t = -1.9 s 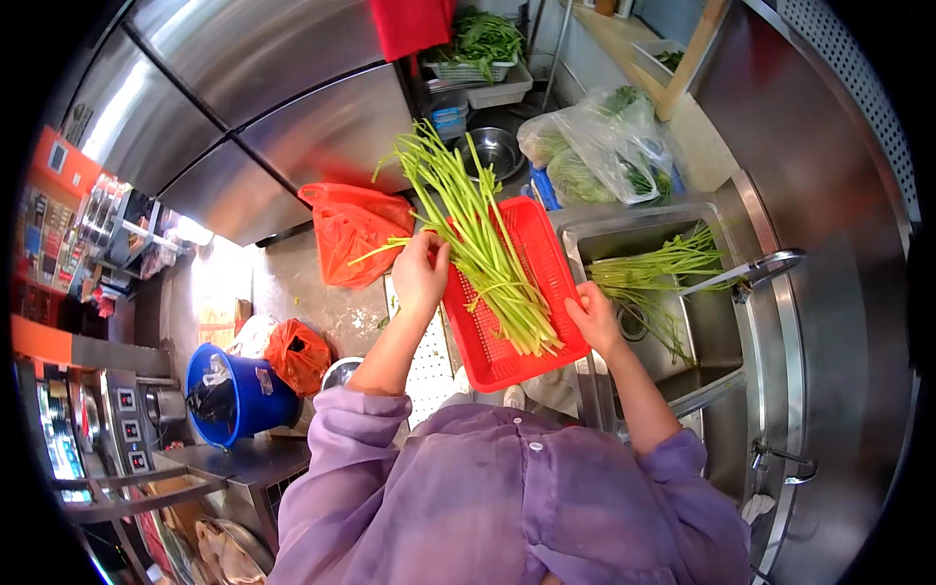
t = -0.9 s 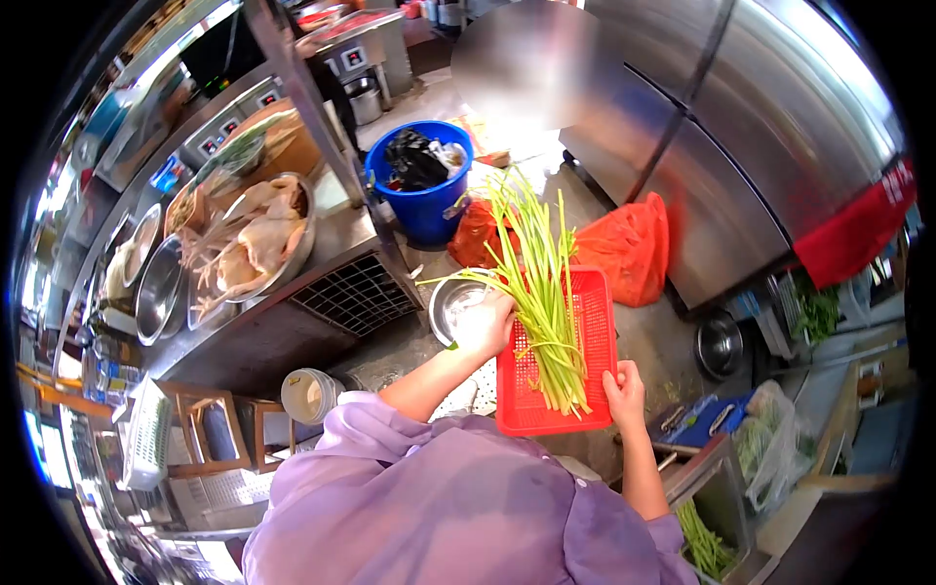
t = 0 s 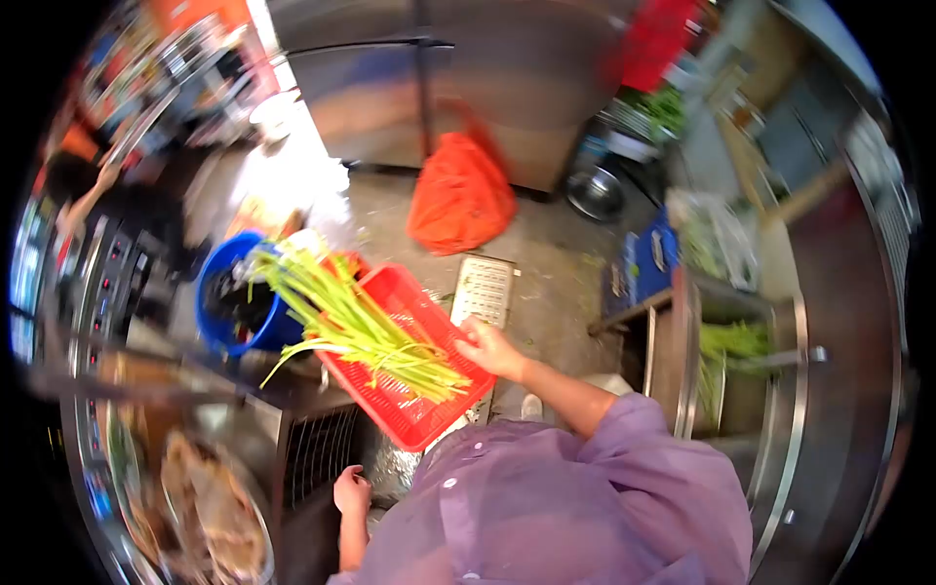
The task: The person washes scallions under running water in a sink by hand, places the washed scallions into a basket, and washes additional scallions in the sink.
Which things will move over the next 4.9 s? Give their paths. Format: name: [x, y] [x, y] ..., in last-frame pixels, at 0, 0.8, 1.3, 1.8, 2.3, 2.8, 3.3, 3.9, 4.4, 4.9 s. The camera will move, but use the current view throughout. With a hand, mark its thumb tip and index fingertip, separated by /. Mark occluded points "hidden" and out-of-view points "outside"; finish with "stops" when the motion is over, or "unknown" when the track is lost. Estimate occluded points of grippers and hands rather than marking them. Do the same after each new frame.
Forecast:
red plastic basket: [401, 357] [665, 287] [748, 238] [731, 245] [720, 238] [740, 256] stops
bunch of green scallion stalks: [358, 325] [671, 241] [751, 219] [741, 232] [721, 223] [744, 242] [749, 248] stops
bunch of green scallions with pale ends: [728, 345] [728, 345] [728, 345] [728, 345] [722, 345] [725, 345] [723, 344] [718, 373] [762, 354] [768, 366]
left hand: [358, 479]/[358, 469] [620, 296]/[620, 288] [722, 222]/[717, 219] [714, 234]/[707, 231] [698, 225]/[695, 224] [725, 229]/[725, 227] [732, 221]/[726, 222] [750, 223]/[749, 223] [769, 359]/[774, 341] [777, 369]/[776, 366]
right hand: [457, 345]/[459, 335] [694, 322]/[695, 324] [751, 323]/[748, 322] [717, 359]/[713, 363] [704, 332]/[697, 360] [702, 329]/[702, 356] [700, 324]/[701, 357] [710, 364]/[704, 371] [756, 365]/[756, 350] [765, 376]/[751, 388]

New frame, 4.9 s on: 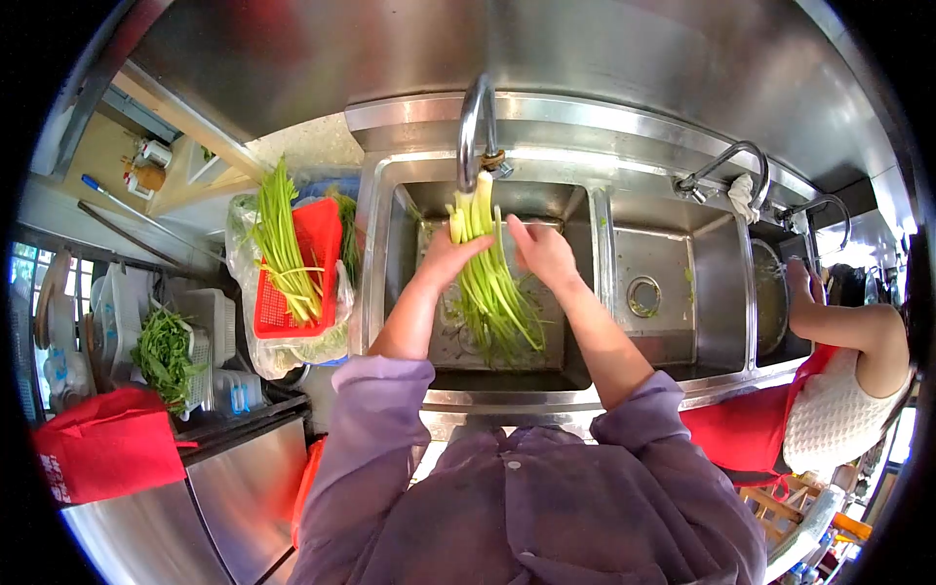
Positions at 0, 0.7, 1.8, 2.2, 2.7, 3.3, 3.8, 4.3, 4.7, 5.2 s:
bunch of green scallions with pale ends: [484, 266] [454, 278] [472, 276] [483, 267] [470, 282] [467, 281] [465, 280] [474, 281] [448, 262] [448, 268]
left hand: [491, 239]/[483, 223] [467, 246]/[464, 230] [451, 200]/[478, 197] [439, 207]/[462, 204] [474, 238]/[470, 219] [459, 241]/[459, 236] [460, 246]/[460, 241] [478, 221]/[485, 213] [437, 235]/[438, 238] [448, 255]/[450, 247]
right hand: [500, 250]/[518, 262] [469, 224]/[478, 211] [461, 213]/[461, 197] [450, 213]/[453, 198] [487, 195]/[469, 192] [468, 225]/[472, 210] [464, 229]/[467, 222] [477, 215]/[481, 202] [550, 355]/[553, 348] [445, 247]/[446, 248]

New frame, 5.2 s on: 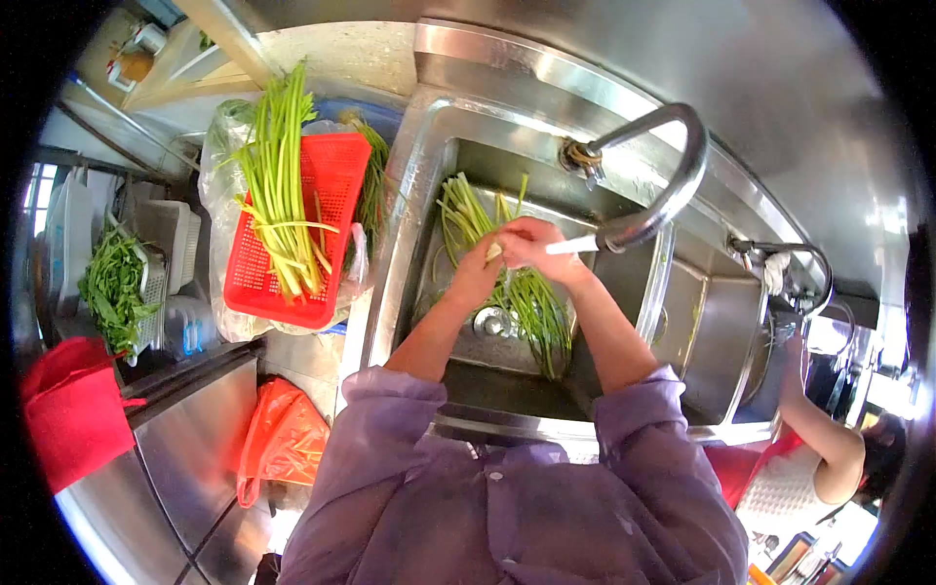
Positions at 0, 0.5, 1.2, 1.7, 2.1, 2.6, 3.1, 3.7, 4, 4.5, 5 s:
bunch of green scallions with pale ends: [506, 275] [467, 255] [560, 304] [551, 299] [546, 296] [545, 310] [556, 271] [413, 269] [418, 260] [536, 280] [529, 299]
left hand: [501, 250]/[502, 238] [447, 260]/[453, 262] [568, 245]/[565, 240] [565, 248]/[557, 241] [583, 250]/[581, 238] [578, 261]/[574, 247] [593, 221]/[579, 205] [425, 237]/[409, 249] [424, 214]/[419, 229] [570, 244]/[561, 234] [547, 256]/[547, 247]
right hand: [504, 243]/[500, 241] [470, 245]/[480, 230] [582, 267]/[562, 261] [562, 277]/[550, 253] [559, 275]/[544, 261] [563, 235]/[554, 212] [533, 237]/[544, 197] [473, 263]/[473, 250] [535, 278]/[534, 259] [567, 265]/[569, 251] [557, 241]/[560, 216]

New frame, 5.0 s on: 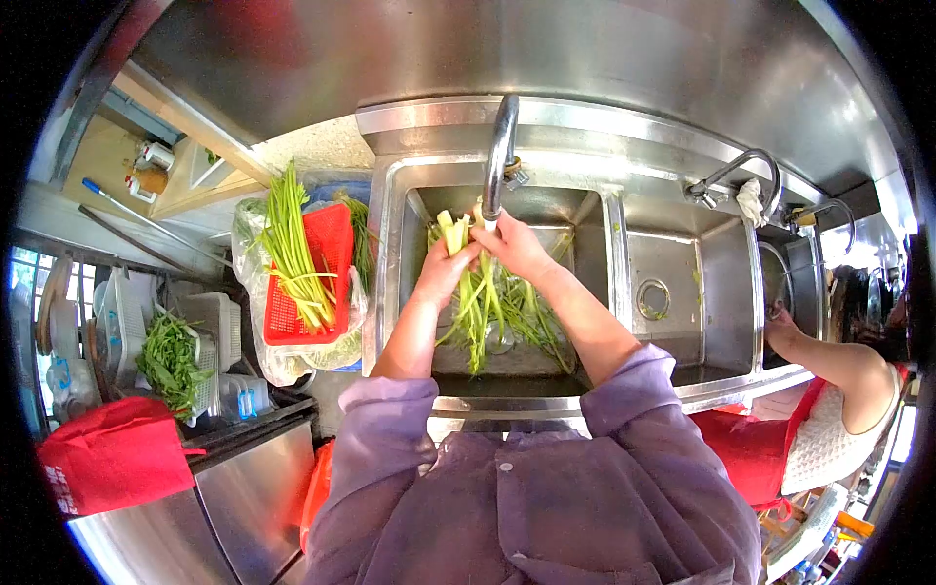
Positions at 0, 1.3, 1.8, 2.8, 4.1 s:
bunch of green scallions with pale ends: [474, 282] [471, 279] [495, 278] [419, 237] [486, 279]
left hand: [477, 246]/[477, 241] [480, 230]/[477, 220] [493, 218]/[492, 209] [409, 200]/[404, 201] [494, 253]/[491, 242]
right hand: [474, 231]/[480, 215] [482, 225]/[478, 220] [499, 219]/[492, 201] [491, 287]/[493, 264] [498, 258]/[496, 235]

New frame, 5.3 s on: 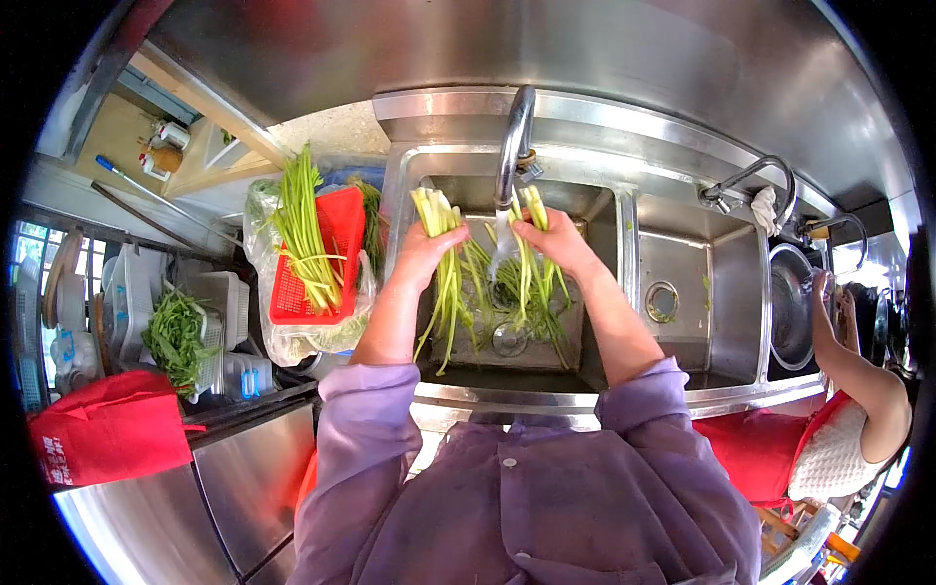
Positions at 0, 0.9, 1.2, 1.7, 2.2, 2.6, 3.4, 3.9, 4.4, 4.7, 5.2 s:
bunch of green scallions with pale ends: [450, 263] [483, 263] [488, 268] [490, 275] [480, 266] [469, 271] [441, 273] [482, 271] [466, 262] [461, 262] [453, 269]
left hand: [466, 230]/[462, 224] [484, 222]/[482, 212] [496, 233]/[494, 215] [505, 256]/[508, 232] [488, 232]/[486, 212] [486, 239]/[487, 224] [472, 250]/[473, 241] [494, 240]/[491, 213] [487, 229]/[484, 211] [480, 228]/[478, 211] [484, 247]/[485, 227]
right hand: [515, 227]/[517, 226] [496, 243]/[492, 220] [486, 249]/[481, 218] [507, 268]/[507, 227] [501, 239]/[499, 220] [488, 224]/[486, 211] [532, 203]/[528, 187] [477, 212]/[470, 203] [510, 217]/[513, 212] [511, 205]/[511, 194] [492, 233]/[495, 225]

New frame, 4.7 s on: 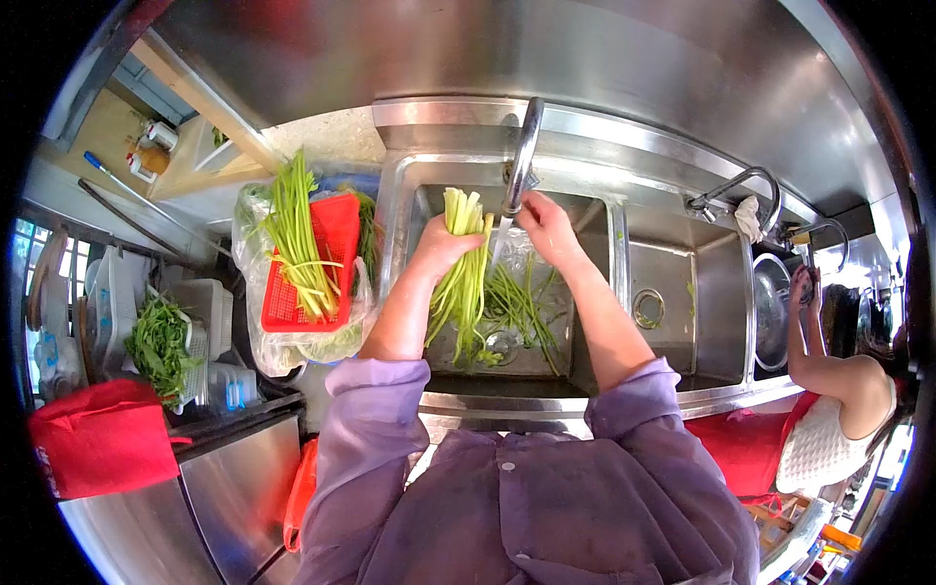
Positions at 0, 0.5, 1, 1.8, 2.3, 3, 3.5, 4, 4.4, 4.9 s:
bunch of green scallion stalks: [300, 238] [300, 238] [300, 238] [300, 238] [300, 238] [300, 238] [300, 238] [300, 238] [300, 238] [271, 240]
bunch of green scallions with pale ends: [464, 269] [456, 276] [475, 290] [495, 239] [526, 255] [387, 176] [168, 243] [250, 238] [299, 242] [302, 239]
left hand: [484, 236]/[481, 219] [487, 254]/[487, 234] [491, 258]/[485, 246] [480, 186]/[466, 177] [521, 202]/[516, 197] [350, 130]/[345, 135] [122, 203]/[112, 206] [276, 244]/[283, 227] [327, 291]/[335, 286] [347, 273]/[349, 257]
right hand: [514, 213]/[513, 203] [496, 240]/[498, 233] [498, 205]/[499, 198] [483, 264]/[502, 219] [515, 262]/[505, 259] [483, 253]/[493, 238] [483, 302]/[486, 290] [342, 290]/[362, 272] [356, 299]/[371, 269] [351, 293]/[364, 265]

